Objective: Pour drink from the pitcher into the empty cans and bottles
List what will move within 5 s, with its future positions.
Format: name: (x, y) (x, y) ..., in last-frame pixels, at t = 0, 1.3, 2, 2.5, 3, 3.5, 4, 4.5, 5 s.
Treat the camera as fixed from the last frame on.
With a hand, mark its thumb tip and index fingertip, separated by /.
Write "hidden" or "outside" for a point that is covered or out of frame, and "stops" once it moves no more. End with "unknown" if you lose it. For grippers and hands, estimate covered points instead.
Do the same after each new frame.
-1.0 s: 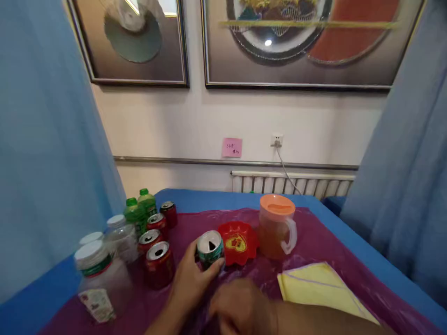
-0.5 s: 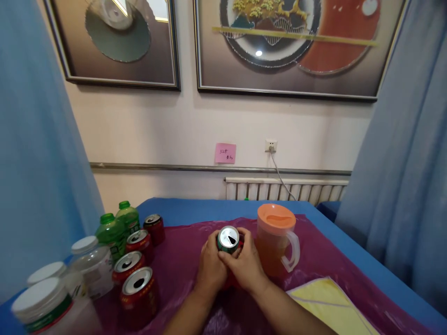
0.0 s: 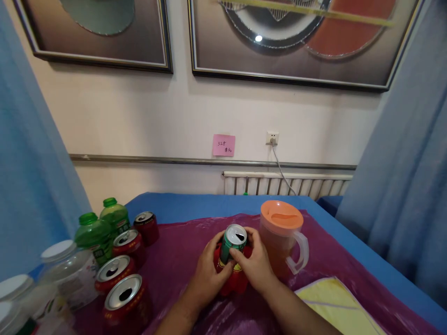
green drink can: (234, 244) (229, 246) (229, 246) (230, 247) (229, 247) (230, 248) (230, 251) (231, 252) (233, 253)
plastic pitcher with orange lid: (279, 239) (279, 239) (280, 235) (282, 232) (285, 231) (282, 224) (278, 217) (278, 232) (279, 235)
left hand: (233, 258)/(227, 232) (235, 257)/(226, 235) (233, 257)/(225, 234) (234, 257)/(227, 236) (234, 257)/(228, 235) (235, 257)/(227, 236) (234, 262)/(224, 239) (235, 265)/(227, 241) (236, 269)/(229, 242)
right hand: (232, 250)/(239, 231) (271, 243)/(267, 230) (301, 222)/(302, 235) (307, 212)/(312, 225) (315, 216)/(308, 224) unknown

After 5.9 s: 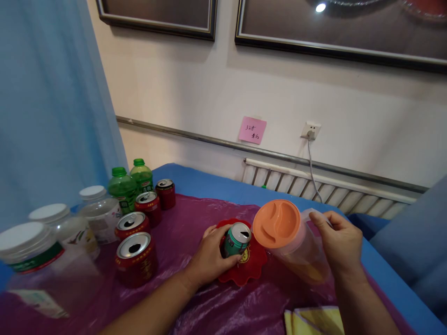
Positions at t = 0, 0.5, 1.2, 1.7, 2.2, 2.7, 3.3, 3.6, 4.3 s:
left hand: (237, 258)/(237, 228) (238, 259)/(238, 229) (241, 266)/(240, 235) stops

